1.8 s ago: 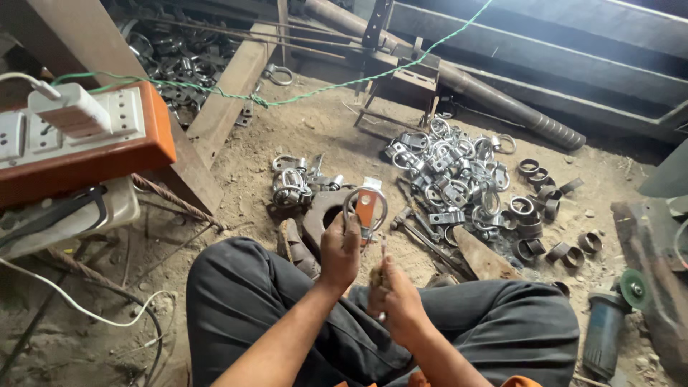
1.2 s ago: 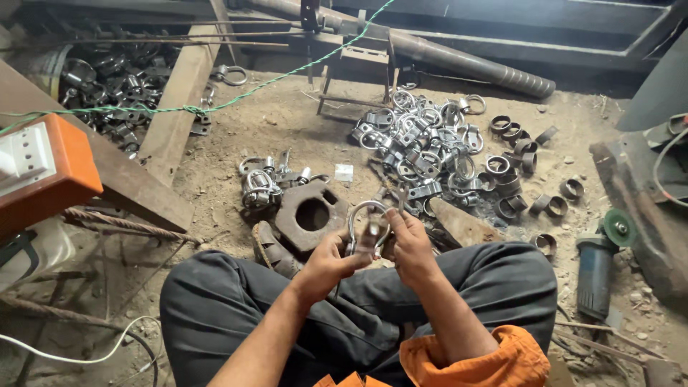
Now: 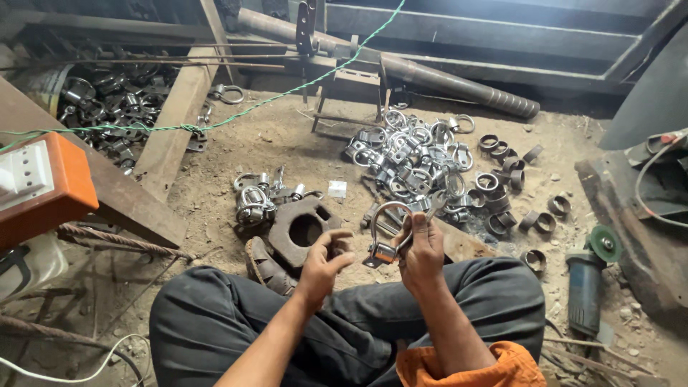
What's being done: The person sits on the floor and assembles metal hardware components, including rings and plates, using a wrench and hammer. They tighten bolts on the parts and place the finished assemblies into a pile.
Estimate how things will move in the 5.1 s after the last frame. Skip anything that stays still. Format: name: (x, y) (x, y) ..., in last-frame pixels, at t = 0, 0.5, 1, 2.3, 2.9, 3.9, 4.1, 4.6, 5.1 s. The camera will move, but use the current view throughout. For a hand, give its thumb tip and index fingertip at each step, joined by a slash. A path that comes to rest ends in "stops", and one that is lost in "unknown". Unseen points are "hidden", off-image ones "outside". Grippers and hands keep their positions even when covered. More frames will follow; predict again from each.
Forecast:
steel open-ended wrench: (426, 218) (369, 232) (360, 253) (373, 252) (358, 257) stops
chrome ring and plate assembly: (389, 233) (356, 265) (323, 250) (309, 250) (337, 265) (317, 260) (313, 260) (329, 269) (323, 269)
left hand: (353, 255)/(353, 233) (347, 235)/(351, 248) (298, 215)/(310, 232) (267, 226)/(322, 226) (318, 265)/(351, 253) (272, 228)/(332, 237) (281, 236)/(336, 242) (300, 252)/(352, 254) (287, 241)/(345, 247)
right hand: (422, 215)/(407, 226) (363, 235)/(358, 248) (341, 268)/(340, 267) (360, 256)/(363, 255) (359, 247)/(349, 259) (363, 245)/(355, 267) (369, 240)/(361, 264) (368, 244)/(353, 264) (364, 244)/(356, 268)

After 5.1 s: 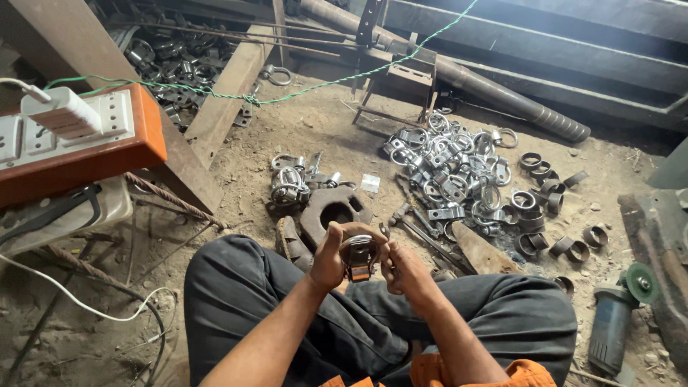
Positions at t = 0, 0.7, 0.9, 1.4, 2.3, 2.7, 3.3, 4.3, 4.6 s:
chrome ring and plate assembly: (359, 256) (375, 260) (378, 266) (359, 256) (374, 263) (374, 264) (362, 261) (375, 269) (359, 266)
left hand: (331, 223)/(382, 239) (368, 261)/(394, 250) (370, 267)/(393, 253) (338, 237)/(384, 243) (361, 262)/(393, 255) (361, 263)/(393, 256) (346, 247)/(387, 251) (361, 267)/(394, 263) (333, 240)/(383, 248)

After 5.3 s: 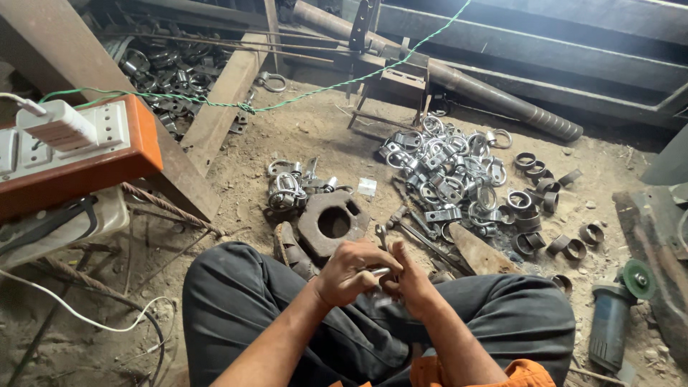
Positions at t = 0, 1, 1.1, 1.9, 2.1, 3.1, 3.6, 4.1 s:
steel open-ended wrench: (386, 247) (386, 249) (385, 249) (384, 249) (385, 264) (377, 267) (376, 260) (414, 236)
chrome ring and plate assembly: (378, 276) (377, 272) (376, 271) (369, 268) (360, 269) (328, 232) (322, 238) (368, 275)
left hand: (373, 278)/(398, 266) (365, 271)/(392, 261) (364, 270)/(391, 261) (353, 261)/(391, 258) (336, 245)/(381, 246) (281, 209)/(323, 205) (277, 213)/(317, 213) (376, 264)/(377, 268)
right hand: (403, 242)/(382, 265) (403, 243)/(383, 268) (403, 243)/(384, 268) (405, 245)/(372, 260) (398, 242)/(374, 272) (372, 265)/(363, 263) (373, 266)/(368, 270) (408, 239)/(395, 240)

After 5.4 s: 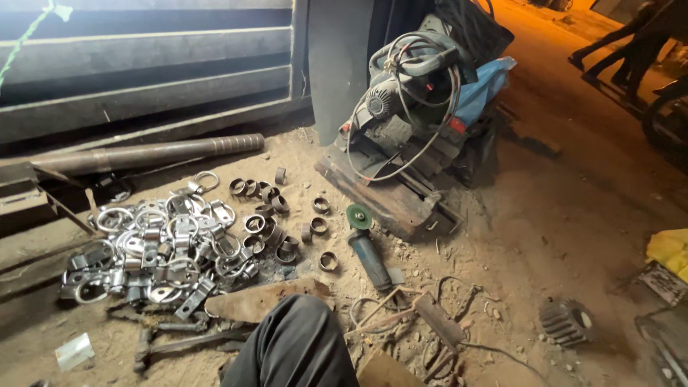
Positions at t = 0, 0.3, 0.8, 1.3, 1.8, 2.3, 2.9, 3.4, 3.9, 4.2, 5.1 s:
steel open-ended wrench: hidden hidden outside outside outside outside outside (161, 354) outside outside outside
left hand: (128, 308)/(124, 312) (54, 356)/(48, 355) outside outside outside outside outside outside outside outside outside
right hand: (229, 371)/(218, 368) outside outside outside outside outside (149, 374)/outside outside/(153, 383) outside outside outside

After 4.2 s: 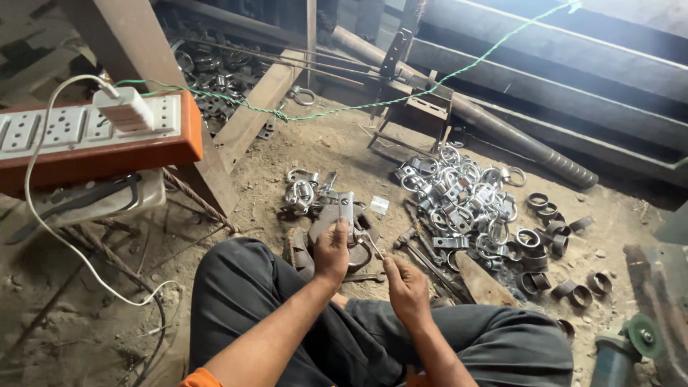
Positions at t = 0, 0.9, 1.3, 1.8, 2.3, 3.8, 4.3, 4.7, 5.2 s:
steel open-ended wrench: (378, 253) (378, 264) (380, 267) (370, 268) (381, 267) (400, 258) (430, 246) (418, 252) (416, 253)
chrome ring and plate assembly: (353, 236) (361, 232) (360, 236) (353, 239) (359, 250) (380, 254) stops
left hand: (342, 220)/(350, 237) (366, 232)/(361, 236) (360, 230)/(363, 236) (335, 227)/(346, 242) (349, 224)/(354, 247) (383, 242)/(387, 257) stops
right hand: (386, 261)/(382, 258) (382, 271)/(371, 277) (383, 271)/(375, 284) (371, 273)/(371, 281) (380, 271)/(388, 274) (392, 261)/(391, 258) (407, 253)/(405, 250) (399, 254)/(399, 254) (392, 257)/(397, 251)

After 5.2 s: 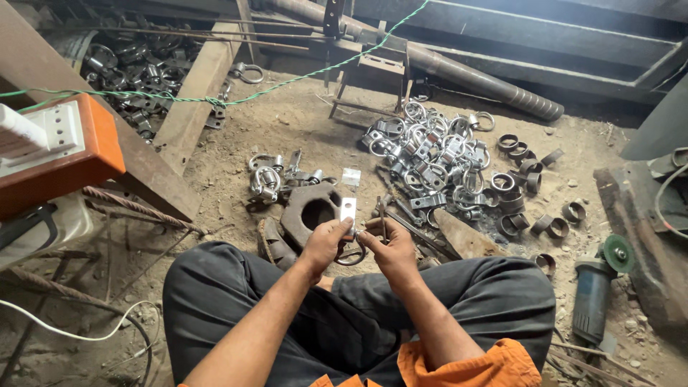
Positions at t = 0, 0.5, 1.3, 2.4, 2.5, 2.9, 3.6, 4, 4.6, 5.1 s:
steel open-ended wrench: (384, 226) (384, 226) (399, 216) (404, 244) (425, 230) (361, 243) (379, 237) (387, 238) (413, 226) (401, 226)
chrome ring and plate assembly: (348, 230) (349, 232) (343, 222) (343, 233) (341, 230) (343, 232) (361, 238) (370, 237) (395, 219) (384, 224)
left hand: (348, 218)/(356, 233) (348, 219)/(359, 232) (347, 219)/(349, 219) (322, 214)/(342, 225) (323, 215)/(344, 227) (325, 220)/(341, 234) (352, 229)/(365, 228) (357, 234)/(367, 229) (346, 240)/(348, 240) (351, 225)/(359, 221)
right hand: (360, 235)/(365, 227) (361, 234)/(365, 223) (385, 223)/(384, 215) (394, 247)/(390, 236) (413, 243)/(410, 236) (379, 248)/(374, 247) (360, 248)/(360, 242) (368, 242)/(367, 239) (392, 223)/(392, 228) (382, 227)/(381, 231)

